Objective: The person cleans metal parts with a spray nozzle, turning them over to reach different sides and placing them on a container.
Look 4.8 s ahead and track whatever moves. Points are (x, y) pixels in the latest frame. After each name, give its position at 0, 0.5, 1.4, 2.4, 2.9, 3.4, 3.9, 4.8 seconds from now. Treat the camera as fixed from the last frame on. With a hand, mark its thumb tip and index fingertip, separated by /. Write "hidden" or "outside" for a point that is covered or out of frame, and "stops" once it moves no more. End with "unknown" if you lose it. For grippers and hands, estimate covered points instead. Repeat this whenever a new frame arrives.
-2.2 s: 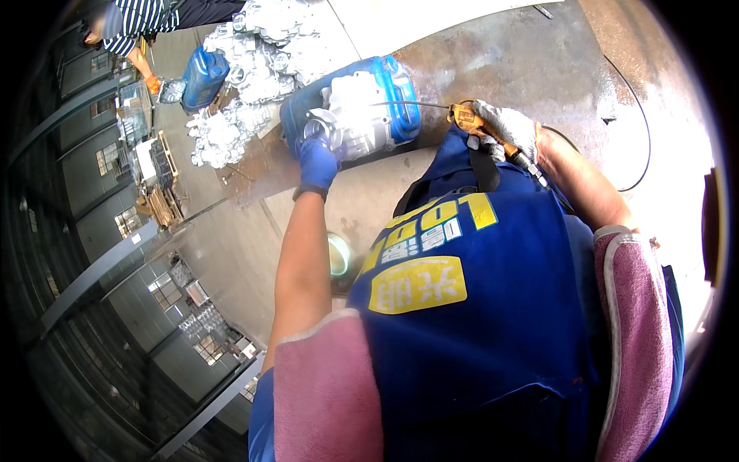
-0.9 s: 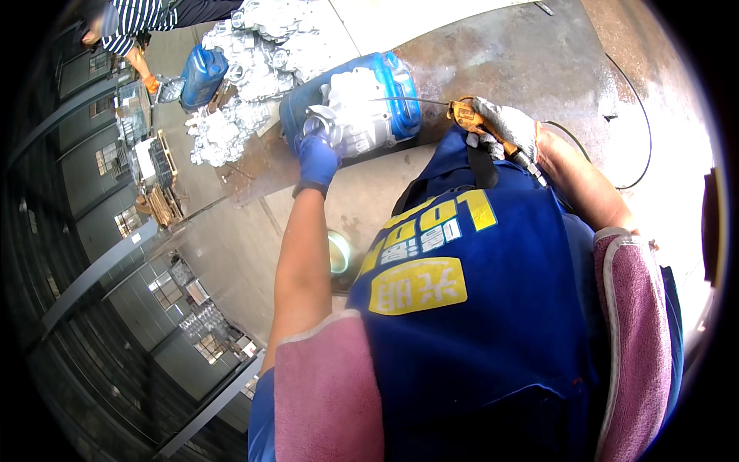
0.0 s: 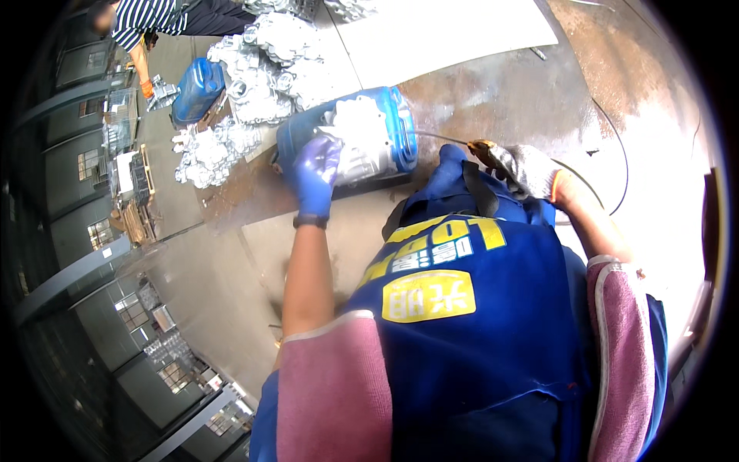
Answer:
orange air spray gun with long nozzle: (490, 155) (460, 113) (470, 97) (425, 117) (458, 115) (400, 93) (459, 103) (479, 121)
silver cast metal housing: (350, 141) (347, 139) (315, 157) (324, 154) (336, 144) (330, 139) (335, 132) (334, 139)
left hand: (332, 153)/(324, 142) (331, 148)/(325, 131) (374, 132)/(358, 121) (275, 168)/(272, 157) (317, 159)/(316, 164) (301, 156)/(304, 159) (300, 166)/(295, 158) (303, 166)/(303, 159)
right hand: (490, 157)/(498, 172) (468, 89)/(445, 99) (475, 89)/(463, 112) (415, 115)/(420, 116) (451, 114)/(449, 118) (392, 89)/(399, 98) (447, 98)/(451, 108) (474, 94)/(472, 120)

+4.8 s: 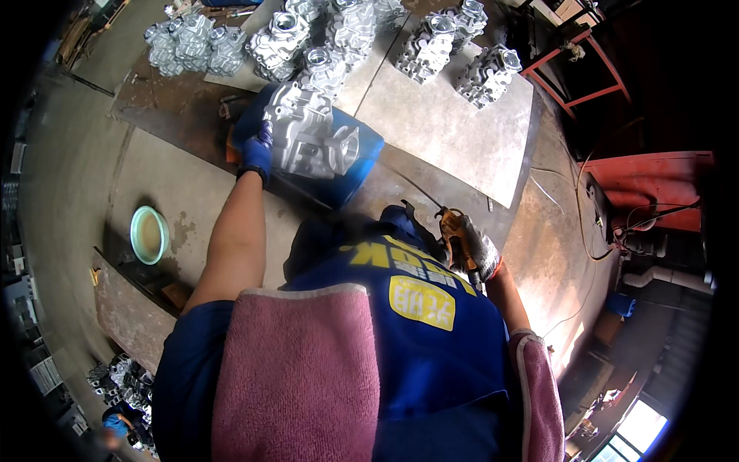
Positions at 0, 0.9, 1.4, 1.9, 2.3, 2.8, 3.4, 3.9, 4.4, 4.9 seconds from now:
orange air spray gun with long nozzle: (454, 232) (454, 246) (464, 240) (450, 232) (477, 242) (460, 233) (448, 226) (443, 234) (459, 240) (448, 220)
silver cast metal housing: (306, 134) (307, 131) (307, 131) (312, 133) (310, 132) (304, 133) (302, 134) (302, 134) (302, 141) (323, 142)
left hand: (263, 130)/(267, 124) (257, 128)/(259, 117) (258, 129)/(262, 120) (268, 132)/(270, 120) (258, 129)/(264, 120) (256, 127)/(259, 118) (258, 130)/(263, 121) (260, 132)/(263, 121) (258, 154)/(268, 138) (286, 158)/(290, 154)
right hand: (471, 216)/(445, 225) (467, 232)/(445, 246) (480, 227)/(453, 236) (467, 223)/(442, 236) (490, 232)/(463, 245) (470, 226)/(448, 239) (448, 223)/(436, 226) (443, 241)/(437, 240) (466, 239)/(447, 239) (463, 211)/(435, 213)

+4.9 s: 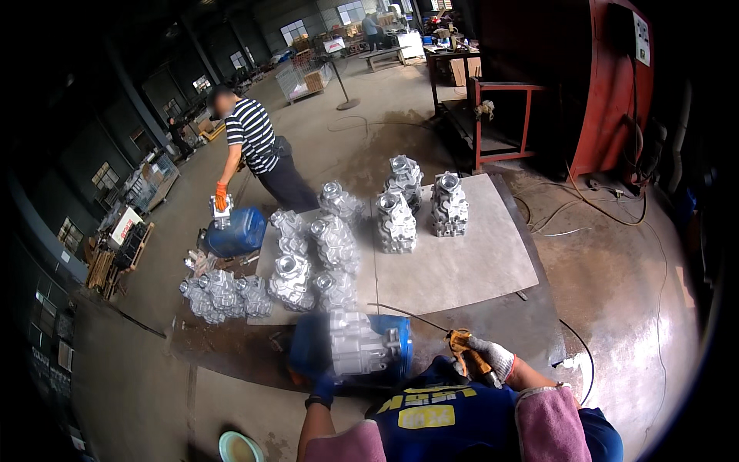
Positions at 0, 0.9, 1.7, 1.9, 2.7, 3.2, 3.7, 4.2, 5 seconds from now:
orange air spray gun with long nozzle: (464, 348) (482, 364) (472, 368) (474, 366) (465, 367) (471, 368) (465, 371) (488, 363) (470, 365)
silver cast metal housing: (360, 344) (349, 333) (353, 336) (355, 335) (357, 333) (357, 335) (357, 334) (367, 327) (401, 347)
left hand: (338, 368)/(340, 364) (349, 335)/(344, 335) (355, 332)/(348, 331) (357, 331)/(348, 330) (358, 331)/(350, 329) (358, 330)/(350, 329) (358, 330)/(350, 328) (375, 332)/(367, 331) (393, 377)/(395, 376)
right hand: (469, 334)/(453, 349) (491, 348)/(474, 366) (480, 356)/(467, 370) (481, 359)/(467, 368) (470, 359)/(458, 368) (479, 366)/(465, 372) (472, 362)/(460, 371) (496, 356)/(481, 365) (476, 357)/(464, 370)

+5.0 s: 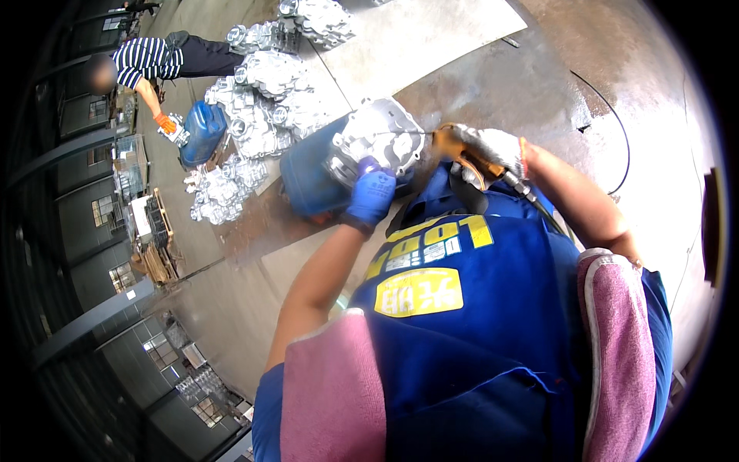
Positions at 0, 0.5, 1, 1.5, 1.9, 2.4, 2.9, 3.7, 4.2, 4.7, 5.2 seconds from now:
orange air spray gun with long nozzle: (455, 146) (453, 166) (438, 151) (468, 87) (367, 136) (339, 108) (367, 123) (401, 126) (427, 196) (420, 292) (423, 299)
silver cast metal housing: (376, 142) (364, 141) (368, 142) (341, 147) (306, 169) (314, 159) (345, 158) (318, 178) (440, 360) (485, 411) (501, 377)
left hand: (383, 180)/(387, 178) (367, 186)/(371, 182) (373, 182)/(378, 178) (337, 184)/(337, 170) (347, 176)/(327, 169) (343, 172)/(327, 171) (289, 168)/(290, 159) (314, 190)/(307, 190) (427, 365)/(427, 366) (489, 421)/(489, 417) (507, 385)/(506, 383)
right hand: (458, 133)/(450, 154) (456, 163)/(469, 172) (440, 151)/(455, 164) (463, 90)/(482, 100) (355, 128)/(386, 134) (312, 98)/(329, 113) (349, 111)/(367, 119) (365, 123)/(388, 121) (438, 204)/(437, 204) (441, 294)/(430, 296) (442, 302)/(432, 301)

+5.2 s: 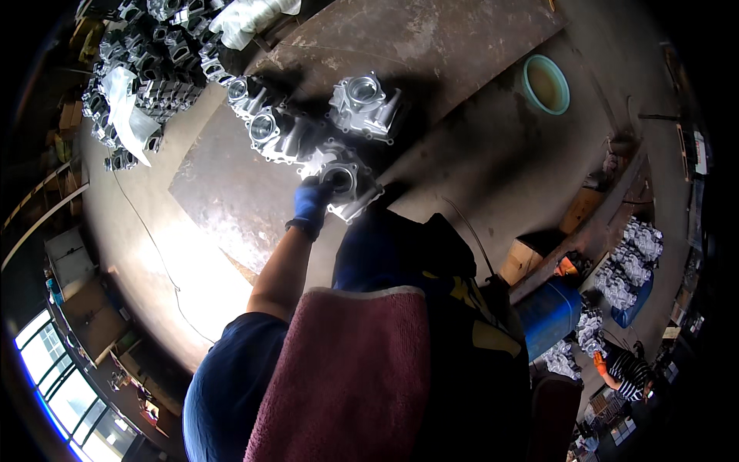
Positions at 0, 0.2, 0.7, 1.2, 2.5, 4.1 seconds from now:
orange air spray gun with long nozzle: (497, 293) (499, 289) (494, 279) (471, 257) (499, 295) (428, 385)
silver cast metal housing: (344, 180) (344, 174) (345, 171) (333, 167) (339, 182) hidden
left hand: (331, 184)/(331, 180) (332, 176)/(332, 175) (350, 165)/(346, 169) (332, 173)/(328, 174) (336, 154)/(337, 149) (526, 397)/(530, 391)
right hand: (476, 287)/(485, 279) (478, 283)/(487, 274) (476, 270)/(482, 264) (453, 247)/(457, 242) (506, 294)/(482, 295) (444, 383)/(430, 367)

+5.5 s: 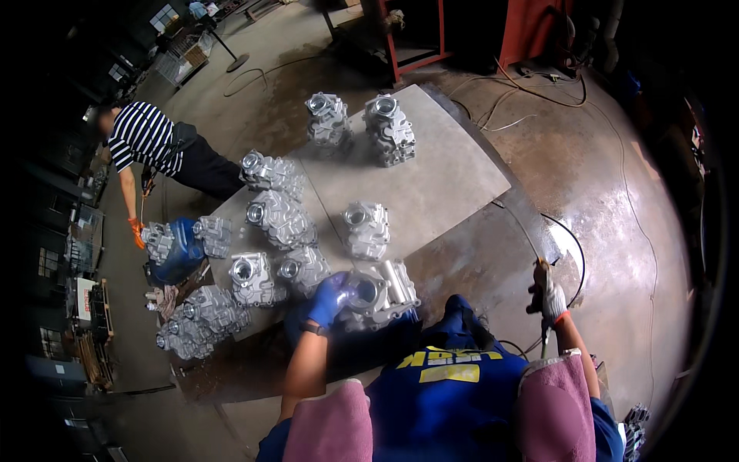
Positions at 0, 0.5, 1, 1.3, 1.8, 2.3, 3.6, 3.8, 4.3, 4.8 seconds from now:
orange air spray gun with long nozzle: (542, 283) (500, 303) (512, 300) (500, 304) (491, 308) (490, 309) (493, 310) (490, 308) (513, 319) (512, 325)
silver cast metal housing: (380, 292) (376, 330) (385, 325) (384, 326) (393, 330) (386, 330) (393, 328) stops
left hand: (353, 289)/(355, 275) (316, 345)/(307, 333) (369, 312)/(347, 319) (361, 317)/(341, 322) (374, 322)/(351, 328) (364, 322)/(345, 325) (373, 321)/(351, 326) (368, 323)/(345, 328) (368, 322)/(349, 325) (372, 320)/(353, 323)
right hand: (541, 275)/(533, 291) (506, 302)/(500, 312) (515, 299)/(508, 311) (499, 302)/(501, 315) (489, 296)/(493, 315) (492, 298)/(493, 319) (496, 299)/(496, 321) (491, 297)/(491, 318) (516, 303)/(508, 322) (513, 310)/(506, 330)

